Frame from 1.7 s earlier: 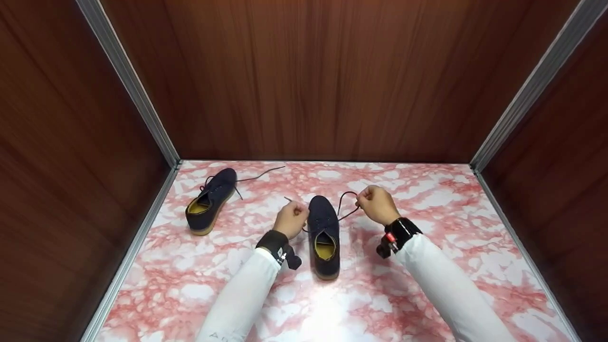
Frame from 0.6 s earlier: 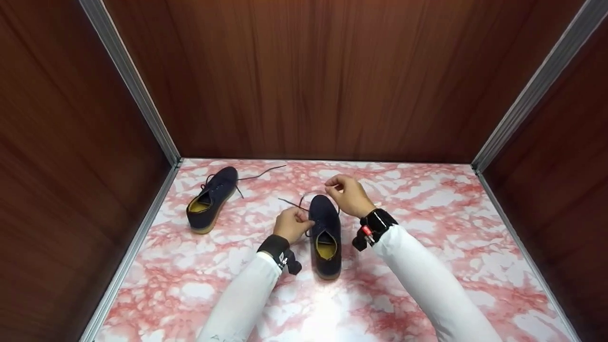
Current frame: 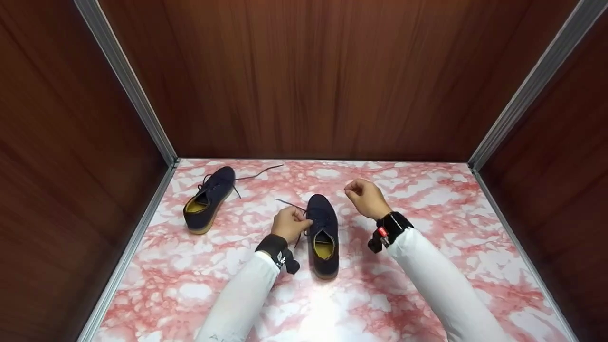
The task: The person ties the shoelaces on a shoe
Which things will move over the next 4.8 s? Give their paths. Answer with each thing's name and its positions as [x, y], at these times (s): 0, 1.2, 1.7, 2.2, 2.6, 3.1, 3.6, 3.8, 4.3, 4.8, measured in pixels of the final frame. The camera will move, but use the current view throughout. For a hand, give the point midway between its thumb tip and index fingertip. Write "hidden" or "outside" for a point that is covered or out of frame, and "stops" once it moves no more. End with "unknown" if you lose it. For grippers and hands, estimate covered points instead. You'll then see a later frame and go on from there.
left hand: [312, 219] [311, 214] [311, 214] [302, 212] [306, 208] [309, 206] [305, 208] [303, 208] stops
right hand: [350, 189] [323, 231] [325, 228] [327, 220] [329, 221] [331, 221] [327, 215] [326, 217] [328, 216] [331, 214]

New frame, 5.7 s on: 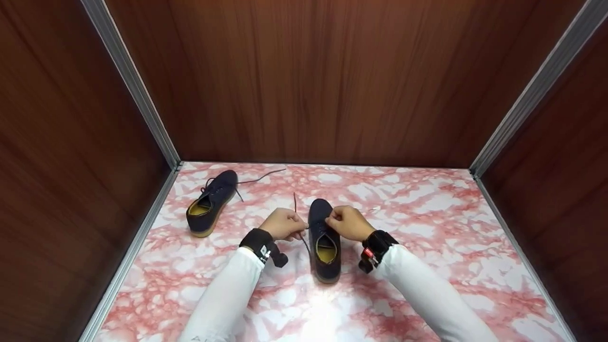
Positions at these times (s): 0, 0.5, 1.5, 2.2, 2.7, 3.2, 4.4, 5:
left hand: [310, 224] [320, 225] [321, 228] [322, 218] [325, 223] stops
right hand: [335, 219] [335, 220] [336, 219] [336, 219] [335, 218] [332, 215] [337, 233] [337, 235]

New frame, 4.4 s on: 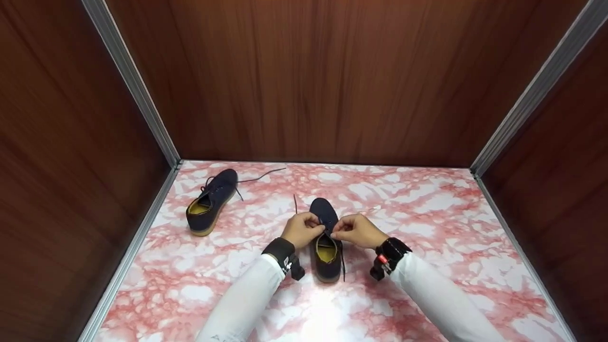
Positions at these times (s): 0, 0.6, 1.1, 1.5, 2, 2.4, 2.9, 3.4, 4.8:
right hand: [338, 232] [337, 235] [337, 235] [337, 235] [339, 230] [336, 229] [337, 228] [338, 225] [330, 222]

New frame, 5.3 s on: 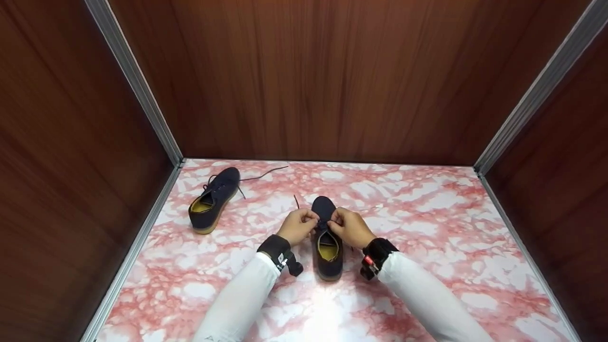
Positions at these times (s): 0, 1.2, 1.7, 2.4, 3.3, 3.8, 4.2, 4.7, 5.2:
right hand: [336, 221] [335, 219] [337, 220] [335, 221] [335, 222] [337, 221] [335, 231] [329, 234] [341, 227]

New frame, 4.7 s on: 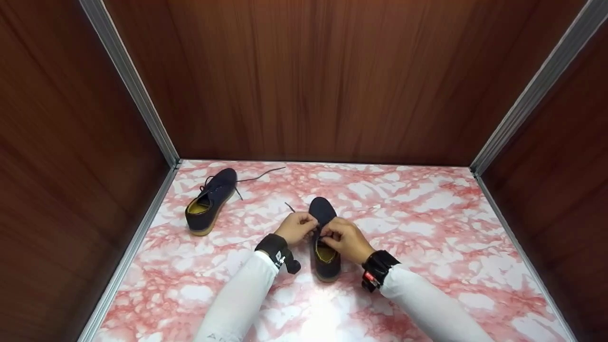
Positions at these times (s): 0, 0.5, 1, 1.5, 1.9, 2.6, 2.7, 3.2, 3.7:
right hand: [327, 235] [338, 228] [344, 220] [349, 225] [353, 223] [349, 222] [349, 221] [357, 221] [364, 218]

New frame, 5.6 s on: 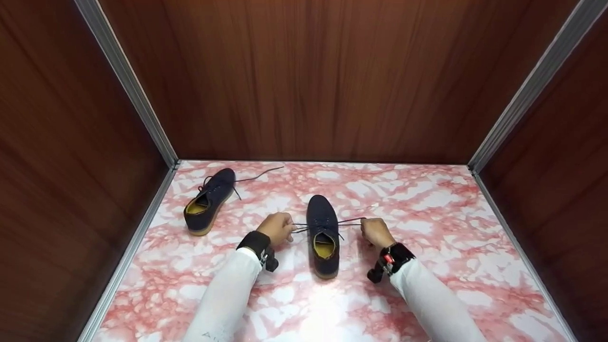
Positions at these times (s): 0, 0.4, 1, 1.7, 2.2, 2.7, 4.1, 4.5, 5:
navy shoe with yellow lining: [323, 236] [323, 236] [323, 236] [323, 236] [323, 236] [323, 236] [359, 197] [372, 190] [375, 190]
dark shoelace: [323, 225] [323, 226] [322, 225] [323, 226] [322, 225] [322, 225] [356, 183] [371, 176] [374, 177]
left hand: [298, 227] [299, 229] [303, 226] [301, 224] [300, 216] [275, 199] [193, 205] [195, 207] [202, 215]
right hand: [369, 227] [368, 227] [364, 222] [349, 227] [331, 248] [334, 263] [370, 213] [381, 201] [384, 202]

